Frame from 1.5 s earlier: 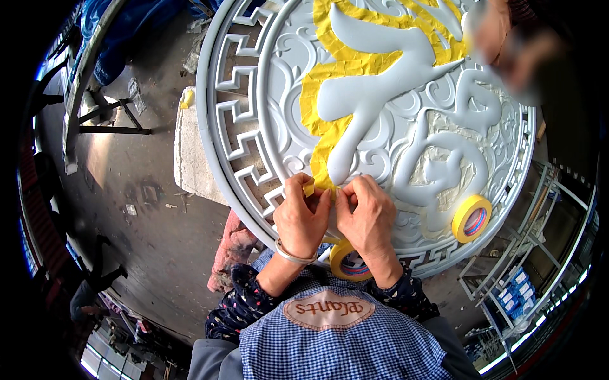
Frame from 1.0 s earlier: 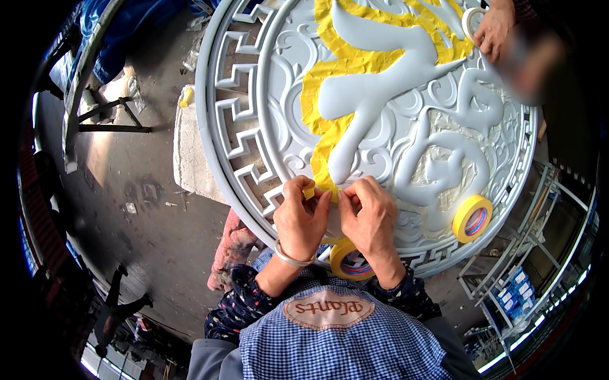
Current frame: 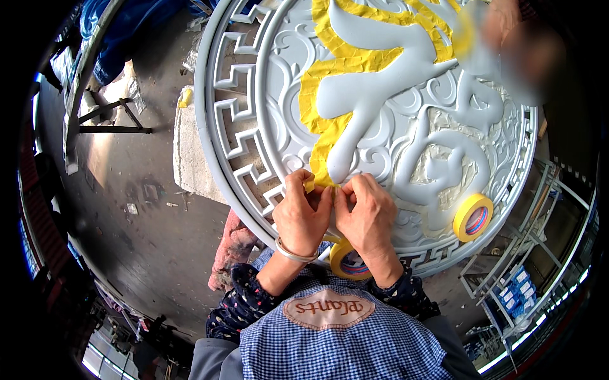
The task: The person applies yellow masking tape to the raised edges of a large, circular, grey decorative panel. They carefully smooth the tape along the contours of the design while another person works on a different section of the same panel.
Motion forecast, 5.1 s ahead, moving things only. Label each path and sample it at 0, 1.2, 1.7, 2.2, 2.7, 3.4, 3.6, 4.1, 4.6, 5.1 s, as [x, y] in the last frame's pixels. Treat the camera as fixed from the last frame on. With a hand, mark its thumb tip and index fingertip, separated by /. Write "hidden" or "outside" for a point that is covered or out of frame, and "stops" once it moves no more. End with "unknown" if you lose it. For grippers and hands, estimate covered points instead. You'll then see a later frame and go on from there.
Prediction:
small yellow tape piece: [309, 186] [286, 179] [274, 200] [315, 216] [342, 214] [341, 187] stops
left hand: [327, 190]/[306, 175] [305, 185]/[283, 169] [291, 207]/[271, 191] [300, 222]/[312, 208] [325, 228]/[332, 208] [318, 220]/[335, 192] [319, 220]/[337, 191] [321, 217]/[340, 190] stops
right hand: [339, 192]/[349, 195] [352, 214]/[336, 184] [349, 215]/[324, 191] [320, 230]/[326, 218] [347, 216]/[351, 217] [346, 189]/[344, 196] stops

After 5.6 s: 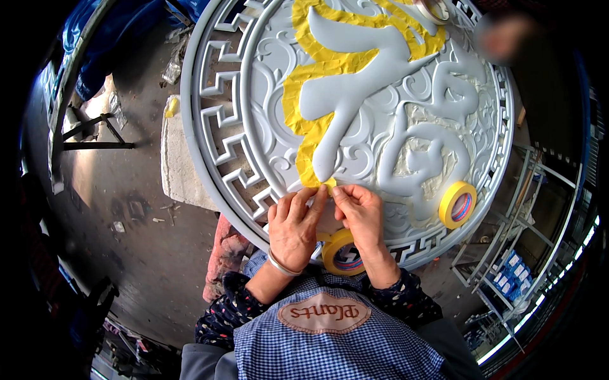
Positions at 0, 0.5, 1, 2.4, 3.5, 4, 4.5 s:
left hand: [309, 215]/[324, 185] [308, 215]/[325, 186] [309, 214]/[326, 185] [308, 217]/[326, 187] [336, 195]/[335, 167] [332, 191]/[334, 166] [335, 173]/[334, 155]
right hand: [334, 186]/[329, 195] [334, 185]/[328, 194] [333, 186]/[328, 195] [334, 188]/[326, 198] [351, 180]/[348, 185] [345, 188]/[339, 167] [356, 199]/[335, 174]

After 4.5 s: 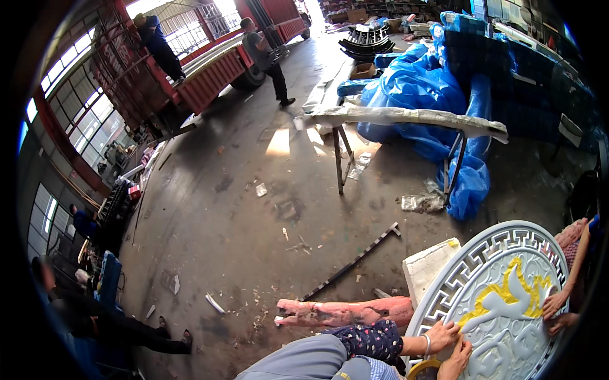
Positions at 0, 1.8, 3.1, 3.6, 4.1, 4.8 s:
yellow masking tape roll: [425, 371] [426, 373] [443, 366] stops
left hand: [448, 343]/[456, 335] [419, 359]/[436, 347] [426, 359]/[428, 355] [433, 360]/[432, 359] [441, 324]/[442, 323] [441, 346]/[449, 326]
right hand: [456, 353]/[463, 335] [418, 369]/[441, 358] [433, 362]/[438, 360] [433, 365]/[439, 362] [430, 374]/[438, 363] [428, 373]/[446, 354]

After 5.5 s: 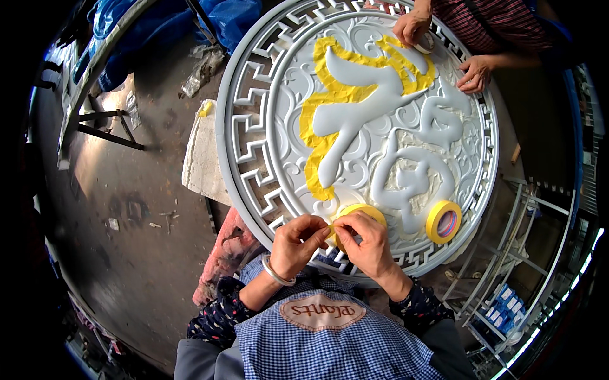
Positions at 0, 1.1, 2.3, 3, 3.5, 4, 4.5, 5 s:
small yellow tape piece: [332, 229] [330, 233] [337, 216] [334, 193] [336, 191] stops
left hand: [326, 233]/[325, 225] [325, 224]/[327, 227] [333, 219]/[310, 192] [331, 224]/[330, 217] stops
right hand: [337, 229]/[337, 221] [337, 234]/[334, 227] [340, 219]/[343, 201] [343, 192]/[349, 189] [344, 189]/[348, 187] stops

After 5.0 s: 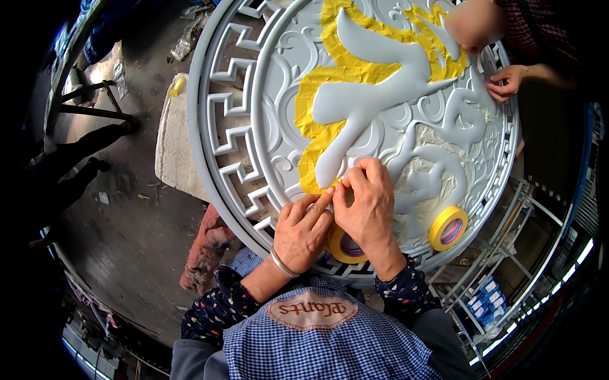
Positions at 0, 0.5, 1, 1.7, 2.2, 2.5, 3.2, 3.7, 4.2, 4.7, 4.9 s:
small yellow tape piece: hidden hidden hidden hidden hidden [321, 231] [334, 209] [340, 183] [340, 178] stops
left hand: [326, 225]/[325, 217] [325, 225]/[326, 218] [325, 224]/[325, 219] [323, 228]/[325, 225] [318, 224]/[316, 215] [313, 230]/[316, 216] [315, 220]/[318, 198] [317, 216]/[335, 189] stops
right hand: [341, 186]/[350, 186] [343, 183]/[356, 182] [339, 179]/[357, 178] [336, 189]/[353, 176] [339, 202]/[353, 180] [326, 220]/[331, 211] [338, 205]/[347, 204] [347, 187]/[354, 184] [347, 181]/[353, 180] stops

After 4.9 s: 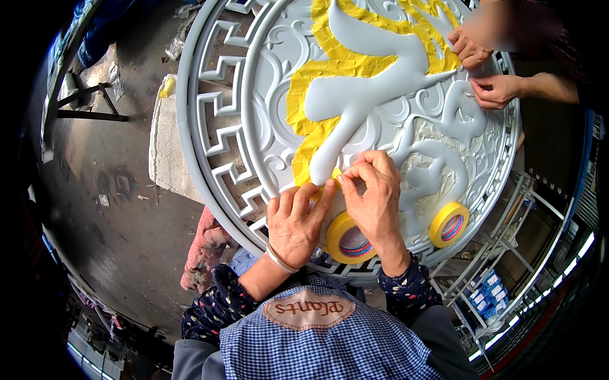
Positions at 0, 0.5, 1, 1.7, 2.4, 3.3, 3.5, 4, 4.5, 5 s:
yellow masking tape roll: [352, 238] [352, 238] [352, 238] [352, 238] [352, 238] [356, 233] [357, 230] [370, 243] [361, 263] [363, 266]
small yellow tape piece: [336, 174] [336, 172] [336, 173] [334, 176] [340, 181] [342, 190] stops
left hand: [315, 212]/[334, 183] [316, 211]/[334, 182] [316, 211]/[334, 182] [315, 210]/[335, 181] [314, 207]/[333, 179] [305, 216]/[319, 198] [311, 237]/[320, 219] [340, 274]/[339, 252] [329, 271]/[330, 265] [331, 277]/[327, 260]
right hand: [342, 178]/[350, 177] [340, 177]/[349, 176] [340, 175]/[355, 168] [337, 167]/[356, 165] [347, 176]/[360, 169] [335, 251]/[348, 235] [328, 250]/[342, 240] [343, 262]/[358, 257] [347, 270]/[357, 246] [348, 275]/[353, 274]

